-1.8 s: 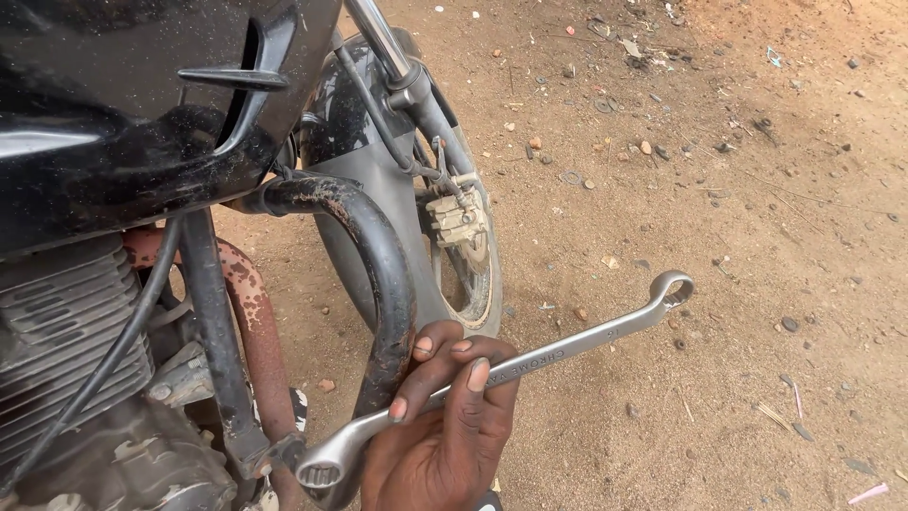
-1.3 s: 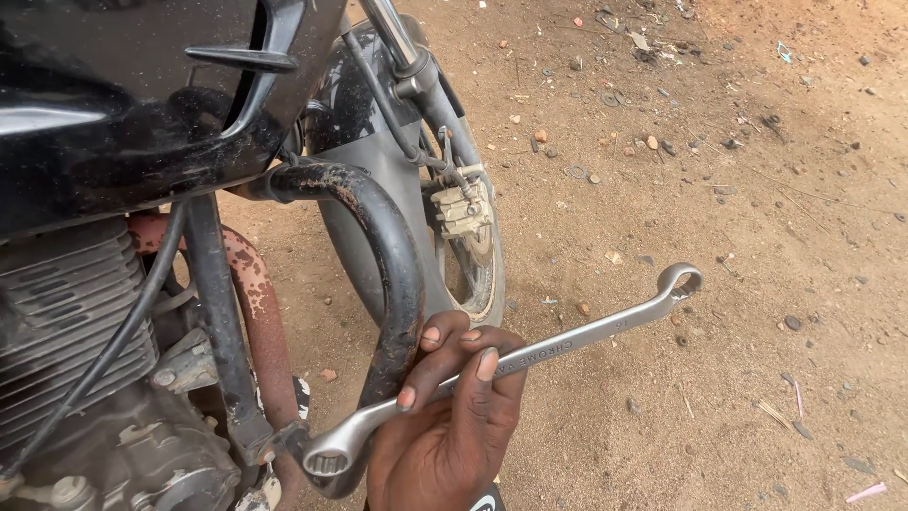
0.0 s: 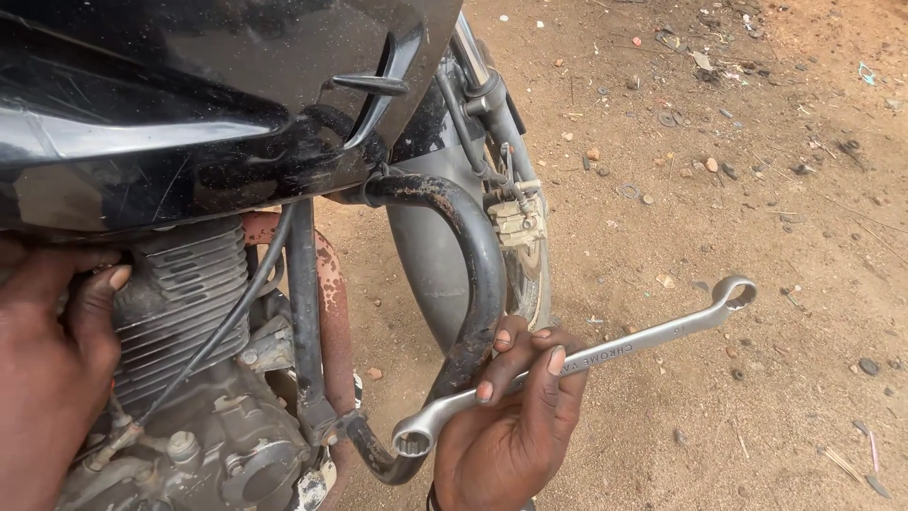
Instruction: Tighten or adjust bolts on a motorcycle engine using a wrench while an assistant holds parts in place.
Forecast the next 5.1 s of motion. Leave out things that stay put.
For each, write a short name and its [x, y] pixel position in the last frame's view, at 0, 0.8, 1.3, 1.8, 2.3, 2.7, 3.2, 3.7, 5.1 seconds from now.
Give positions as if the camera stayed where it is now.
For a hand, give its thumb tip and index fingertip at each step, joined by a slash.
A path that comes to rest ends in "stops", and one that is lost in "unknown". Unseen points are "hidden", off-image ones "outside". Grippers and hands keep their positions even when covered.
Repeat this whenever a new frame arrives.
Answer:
silver double-ended ring wrench: [582, 361] [526, 369] [517, 376] [517, 380] [518, 385] [514, 385] [514, 384] [513, 385] [511, 392]
left hand: [111, 276]/[99, 272] [138, 272]/[91, 258] [131, 277]/[108, 261] [129, 293]/[110, 268] [118, 295]/[102, 274] [102, 296]/[95, 280] [107, 291]/[88, 279] [109, 285]/[81, 278] [113, 293]/[86, 278]
right hand: [571, 357]/[536, 336] [551, 361]/[525, 354] [546, 364]/[516, 351] [544, 366]/[501, 409] [547, 374]/[498, 406] [542, 371]/[494, 407] [537, 371]/[493, 410] [537, 374]/[494, 411] [539, 374]/[508, 376]

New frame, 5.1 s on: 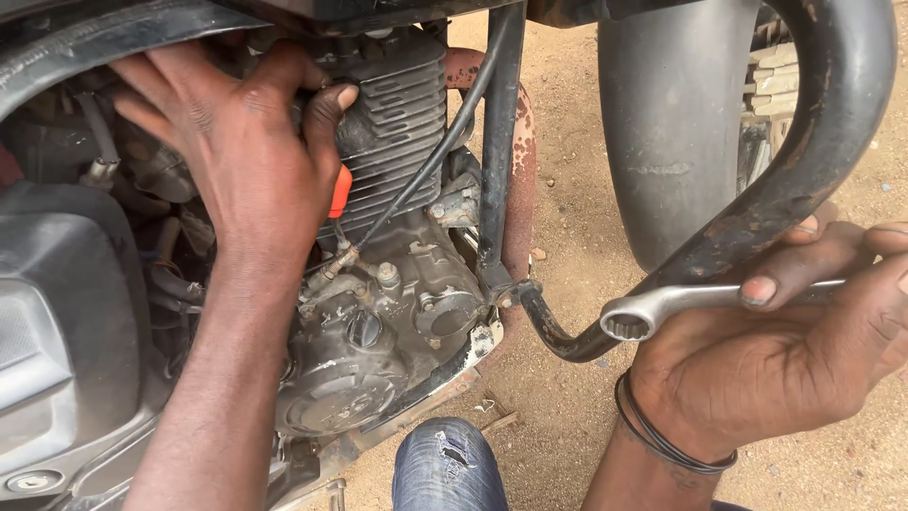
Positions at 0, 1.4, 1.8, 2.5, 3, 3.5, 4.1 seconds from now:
silver double-ended ring wrench: [820, 290] [803, 293] [805, 284] [804, 270] [767, 325] [446, 266] [513, 196]
small metal engine bolt: hidden [334, 106] [328, 99] [333, 89] [331, 87] [330, 84] [325, 80]
left hand: [332, 116]/[311, 97] [347, 127]/[325, 105] [335, 130]/[315, 97] [351, 106]/[316, 89] [347, 97]/[310, 84] [342, 96]/[319, 89] [339, 96]/[302, 80]
right hand: [894, 270]/[822, 265] [869, 288]/[801, 281] [884, 276]/[808, 271] [866, 257]/[807, 246] [862, 328]/[803, 268] [423, 271]/[402, 247] [492, 203]/[477, 187]

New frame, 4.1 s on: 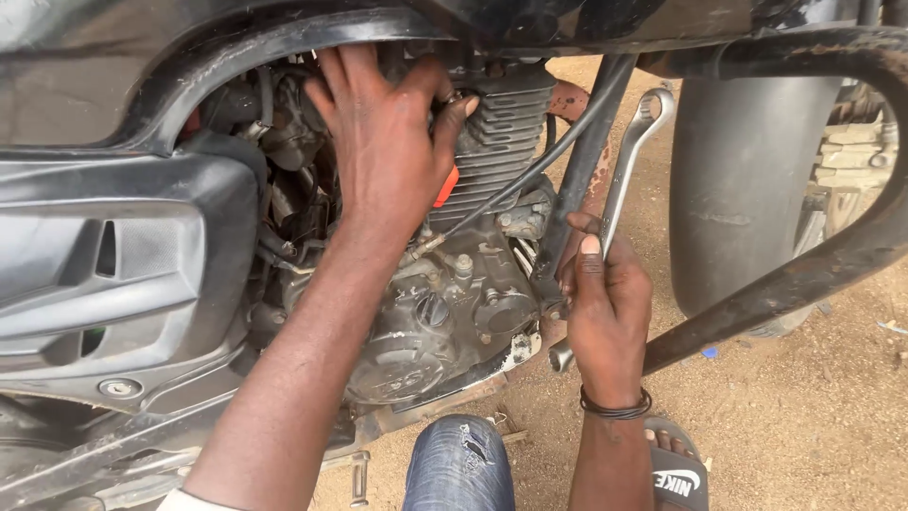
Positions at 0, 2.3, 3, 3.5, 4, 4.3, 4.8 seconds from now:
silver double-ended ring wrench: [607, 234] [606, 253] [620, 263] stops
small metal engine bolt: [457, 97] [416, 119] hidden hidden hidden hidden hidden
left hand: [465, 113]/[437, 94] [428, 125]/[421, 120] [459, 136]/[445, 103] [445, 138]/[445, 103] [450, 136]/[448, 102] [462, 132]/[442, 98] [440, 142]/[446, 106]
right hand: [587, 237]/[570, 219] [593, 260]/[565, 252] [599, 258]/[570, 246] [595, 260]/[569, 247] [592, 259]/[566, 246] [592, 263]/[566, 249] [599, 259]/[573, 248]

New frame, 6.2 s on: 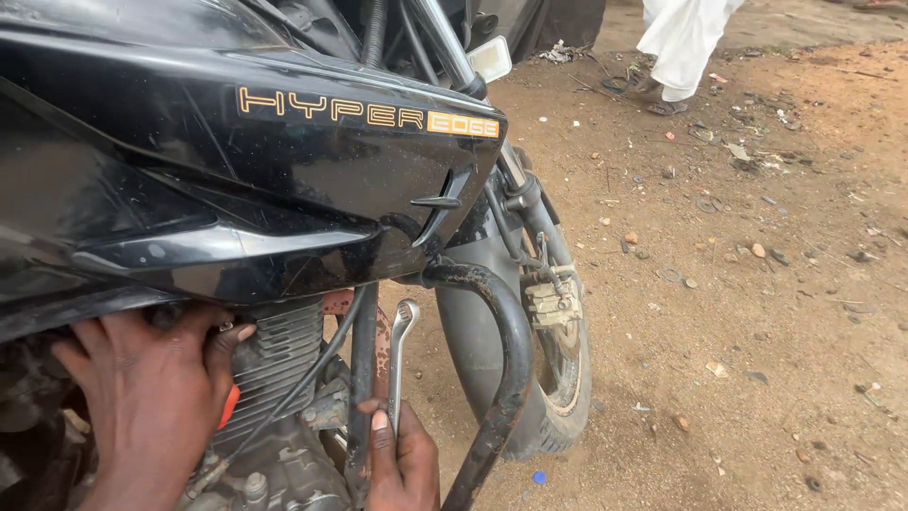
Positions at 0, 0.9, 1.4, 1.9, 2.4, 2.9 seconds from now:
left hand: [219, 347]/[211, 319] [248, 336]/[230, 312] [248, 331]/[228, 314] [250, 331]/[225, 318] [235, 335]/[226, 314] [240, 322]/[211, 316]

